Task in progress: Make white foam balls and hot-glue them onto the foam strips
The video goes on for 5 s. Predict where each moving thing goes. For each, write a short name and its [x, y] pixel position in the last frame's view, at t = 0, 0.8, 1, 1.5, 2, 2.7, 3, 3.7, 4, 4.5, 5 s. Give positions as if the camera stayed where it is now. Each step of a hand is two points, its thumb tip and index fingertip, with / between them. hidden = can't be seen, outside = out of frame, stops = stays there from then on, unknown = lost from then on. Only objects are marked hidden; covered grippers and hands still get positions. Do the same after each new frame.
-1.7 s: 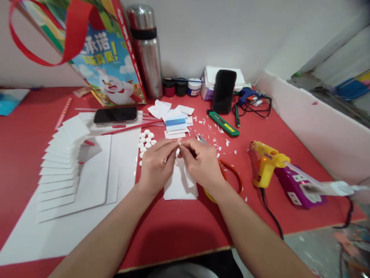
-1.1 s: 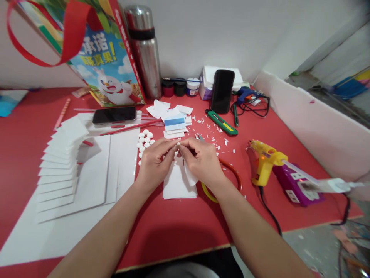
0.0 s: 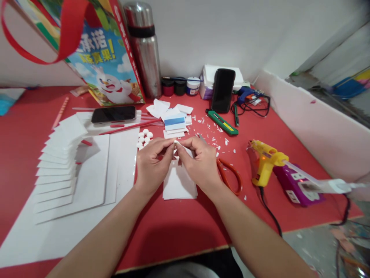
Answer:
white tissue piece with a rounded wad end: [179, 147] [188, 154] [188, 154] [179, 144] [179, 146] [177, 147] [178, 146] [178, 149] [178, 149] [187, 153] [180, 145]
left hand: [173, 146]/[178, 143] [171, 144]/[178, 143] [171, 144]/[180, 143] [171, 144]/[177, 142] [175, 146]/[181, 142] [175, 147]/[180, 143] [176, 148]/[183, 143] [178, 149]/[180, 144] [181, 149]/[181, 147] [175, 145]/[178, 142] [175, 145]/[178, 141]
right hand: [176, 146]/[177, 150] [185, 131]/[178, 145] [183, 134]/[176, 144] [177, 143]/[174, 145] [179, 146]/[178, 151] [179, 148]/[179, 155] [180, 147]/[179, 151] [180, 148]/[180, 152] [180, 149]/[180, 154] [186, 133]/[175, 145] [178, 145]/[180, 152]

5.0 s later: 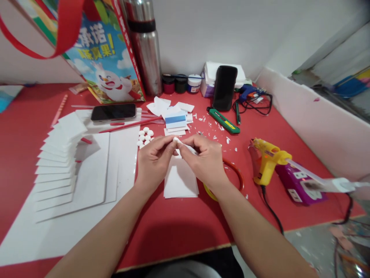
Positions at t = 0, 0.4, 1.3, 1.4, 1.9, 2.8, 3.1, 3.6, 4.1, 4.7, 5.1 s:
white tissue piece with a rounded wad end: [182, 144] [181, 143] [181, 146] [180, 146] [186, 149] [180, 143] [179, 143] [181, 141] [179, 145] [182, 147] [190, 153]
right hand: [180, 144]/[182, 151] [180, 144]/[179, 150] [182, 146]/[182, 152] [182, 146]/[181, 151] [185, 132]/[176, 143] [178, 145]/[178, 150] [177, 145]/[179, 153] [182, 142]/[179, 148] [181, 144]/[176, 151] [182, 142]/[180, 147] [189, 132]/[175, 142]

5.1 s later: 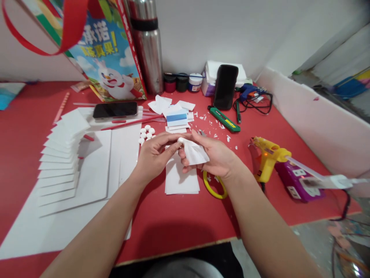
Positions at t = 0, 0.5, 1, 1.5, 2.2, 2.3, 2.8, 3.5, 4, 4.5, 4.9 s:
white tissue piece with a rounded wad end: [191, 150] [180, 141] [179, 139] [184, 138] [180, 139] [180, 139] [181, 141] [180, 141] [180, 141] [182, 141] [184, 142]
right hand: [190, 129]/[176, 139] [180, 140]/[174, 146] [181, 142]/[181, 152] [183, 139]/[184, 153] [182, 141]/[182, 150] [181, 141]/[182, 152] [182, 142]/[181, 150] [182, 142]/[181, 151] [182, 139]/[179, 145] [180, 141]/[179, 145] [182, 136]/[182, 144]

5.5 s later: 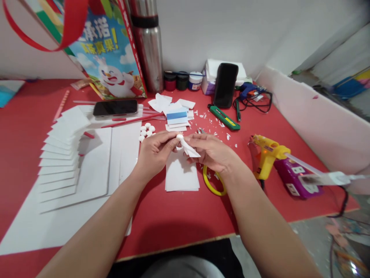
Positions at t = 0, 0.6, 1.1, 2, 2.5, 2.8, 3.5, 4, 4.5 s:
white tissue piece with a rounded wad end: [186, 145] [186, 145] [188, 147] [182, 140] [183, 137] [181, 137] [180, 139] [178, 134] [181, 138]

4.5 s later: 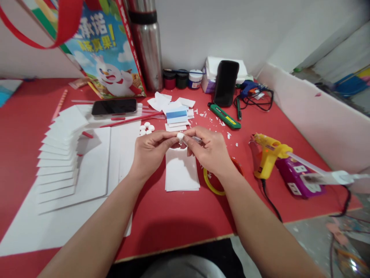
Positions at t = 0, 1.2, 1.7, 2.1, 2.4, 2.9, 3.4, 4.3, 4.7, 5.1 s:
left hand: [179, 138]/[182, 135] [182, 142]/[185, 138] [182, 141]/[183, 138] [180, 138]/[181, 134] [181, 140]/[186, 134] [184, 144]/[186, 138] [182, 140]/[183, 134] [179, 140]/[182, 133] [179, 137]/[179, 132] [178, 136]/[178, 131]
right hand: [184, 137]/[182, 141] [186, 132]/[182, 143] [184, 139]/[179, 144] [183, 138]/[180, 144] [184, 136]/[180, 142] [185, 139]/[183, 147] [184, 140]/[180, 145] [185, 131]/[184, 138] [187, 136]/[190, 138] [195, 125]/[191, 127]

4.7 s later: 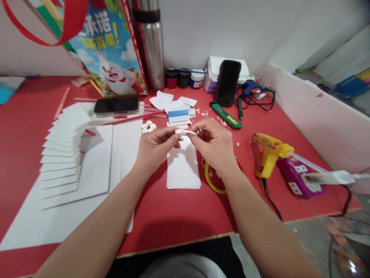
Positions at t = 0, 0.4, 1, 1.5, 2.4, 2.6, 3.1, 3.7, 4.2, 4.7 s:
left hand: [181, 135]/[181, 130] [180, 135]/[181, 130] [183, 139]/[186, 135] [182, 137]/[184, 132] [180, 137]/[179, 134] [183, 139]/[183, 135] [184, 140]/[185, 136] [183, 138]/[185, 134] [182, 139]/[188, 133] [186, 144]/[190, 137]
right hand: [189, 134]/[192, 137] [198, 123]/[193, 125] [186, 136]/[181, 140] [188, 132]/[183, 139] [196, 134]/[193, 135] [193, 124]/[186, 128] [185, 137]/[183, 147] [186, 138]/[187, 147] [187, 138]/[185, 147] [189, 140]/[187, 148]

